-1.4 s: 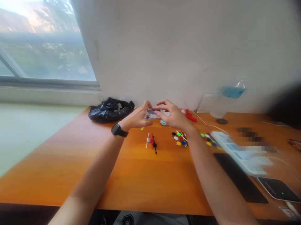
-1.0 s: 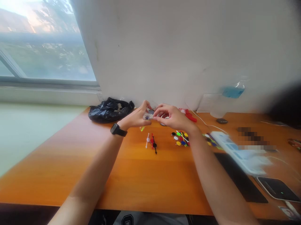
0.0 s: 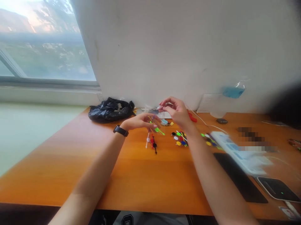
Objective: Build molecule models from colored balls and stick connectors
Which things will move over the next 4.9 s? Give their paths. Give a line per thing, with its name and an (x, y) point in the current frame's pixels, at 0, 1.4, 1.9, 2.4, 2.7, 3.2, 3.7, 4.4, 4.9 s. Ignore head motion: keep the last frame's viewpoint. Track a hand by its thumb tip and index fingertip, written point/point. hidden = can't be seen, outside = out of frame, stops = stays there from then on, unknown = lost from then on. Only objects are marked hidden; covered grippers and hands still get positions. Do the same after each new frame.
small clear zip bag: (156, 123) (142, 118) (144, 124) (147, 126) (146, 126) (147, 129) (147, 128) (145, 123) (142, 124)
black ball-and-stick piece: (155, 145) (155, 145) (167, 113) (164, 104) (162, 110) (159, 117) (153, 127) (145, 127) (145, 127)
left hand: (158, 128)/(162, 122) (146, 116)/(145, 113) (148, 123)/(149, 120) (149, 129)/(153, 123) (149, 129)/(153, 123) (150, 132)/(155, 125) (150, 131)/(156, 124) (144, 126)/(149, 120) (144, 127)/(149, 121)
right hand: (163, 106)/(163, 106) (153, 139)/(151, 135) (175, 109)/(175, 106) (172, 103)/(173, 102) (171, 105)/(171, 106) (166, 109)/(163, 109) (157, 116)/(156, 116) (158, 119)/(158, 121) (156, 147)/(152, 147)

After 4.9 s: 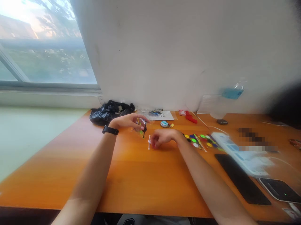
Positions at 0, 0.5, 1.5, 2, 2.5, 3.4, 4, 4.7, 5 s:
small clear zip bag: (142, 126) (143, 127) (146, 129) (147, 130) (143, 128) (141, 128) (143, 128) (146, 128) (146, 128)
black ball-and-stick piece: (145, 129) (145, 130) (149, 133) (150, 136) (145, 132) (143, 131) (145, 132) (148, 132) (148, 131)
red ball-and-stick piece: (153, 143) (166, 117) (154, 119) (151, 129) (146, 128) (144, 127) (146, 128) (149, 128) (149, 127)
white ball-and-stick piece: (150, 142) (150, 142) (150, 142) (150, 142) (150, 142) (159, 140) (164, 107) (150, 117) (148, 122)
left hand: (144, 129)/(149, 123) (144, 130)/(149, 123) (148, 135)/(154, 127) (150, 137)/(154, 132) (145, 133)/(150, 126) (142, 131)/(147, 124) (145, 132)/(149, 125) (147, 132)/(152, 124) (148, 131)/(152, 125)
right hand: (156, 149)/(152, 149) (169, 113)/(167, 115) (160, 116)/(155, 118) (156, 121)/(151, 124) (167, 101)/(164, 102) (157, 133)/(156, 131) (173, 97)/(174, 97) (158, 107)/(156, 105) (153, 111)/(153, 110)

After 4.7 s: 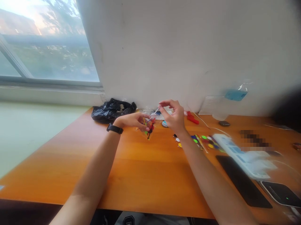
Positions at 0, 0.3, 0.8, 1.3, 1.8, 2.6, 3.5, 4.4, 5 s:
small clear zip bag: (148, 127) (148, 127) (149, 127) (158, 131) (153, 129) (155, 126) (163, 113) (156, 123) (158, 122)
black ball-and-stick piece: (150, 131) (150, 131) (152, 131) (162, 136) (157, 134) (159, 130) (167, 116) (159, 129) (160, 127)
red ball-and-stick piece: (151, 128) (152, 126) (154, 127) (159, 133) (156, 132) (157, 127) (167, 110) (159, 124) (160, 122)
white ball-and-stick piece: (153, 116) (151, 121) (151, 123) hidden hidden hidden hidden (154, 121) hidden
blue ball-and-stick piece: hidden hidden hidden hidden (150, 133) (150, 128) (158, 113) (150, 126) (151, 125)
left hand: (150, 131)/(155, 124) (150, 130)/(154, 125) (152, 129)/(156, 123) (152, 127)/(156, 121) (148, 123)/(149, 119) (154, 119)/(151, 120) (160, 127)/(160, 124) (152, 107)/(152, 104) (151, 104)/(153, 103)
right hand: (161, 106)/(159, 104) (156, 111)/(156, 109) (156, 119)/(154, 118) (159, 121)/(155, 122) (161, 124)/(160, 125) (159, 116)/(160, 116) (171, 98)/(167, 103) (164, 109)/(161, 106) (169, 107)/(167, 109)

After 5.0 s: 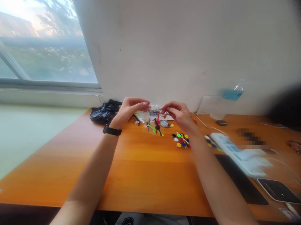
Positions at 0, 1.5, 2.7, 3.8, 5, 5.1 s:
small clear zip bag: (155, 122) (156, 123) (163, 127) (161, 124) (161, 122) (158, 123)
black ball-and-stick piece: (158, 128) (159, 130) (170, 137) (167, 130) (167, 127) (162, 130)
red ball-and-stick piece: (158, 122) (160, 125) (169, 131) (167, 124) (166, 122) (162, 123)
white ball-and-stick piece: hidden hidden (162, 131) (161, 124) (159, 123) (159, 123)
blue ball-and-stick piece: (149, 126) (149, 127) (158, 134) (156, 129) (155, 127) (151, 127)
left hand: (148, 105)/(150, 104) (152, 106)/(152, 102) (153, 102)/(152, 105) (161, 110)/(160, 107) (159, 107)/(158, 107) (159, 107)/(158, 109)
right hand: (166, 107)/(164, 109) (170, 110)/(172, 115) (177, 114)/(178, 118) (166, 108)/(165, 105) (169, 103)/(165, 102) (166, 106)/(163, 103)

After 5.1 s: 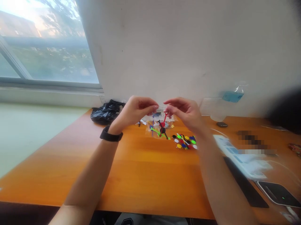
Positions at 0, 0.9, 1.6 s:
black ball-and-stick piece: (163, 131) (165, 125) (159, 124)
red ball-and-stick piece: (163, 124) (165, 120) (159, 120)
blue ball-and-stick piece: (152, 128) (153, 123) (150, 121)
right hand: (167, 107)/(165, 104) (174, 104)/(172, 105) (163, 110)/(160, 111)

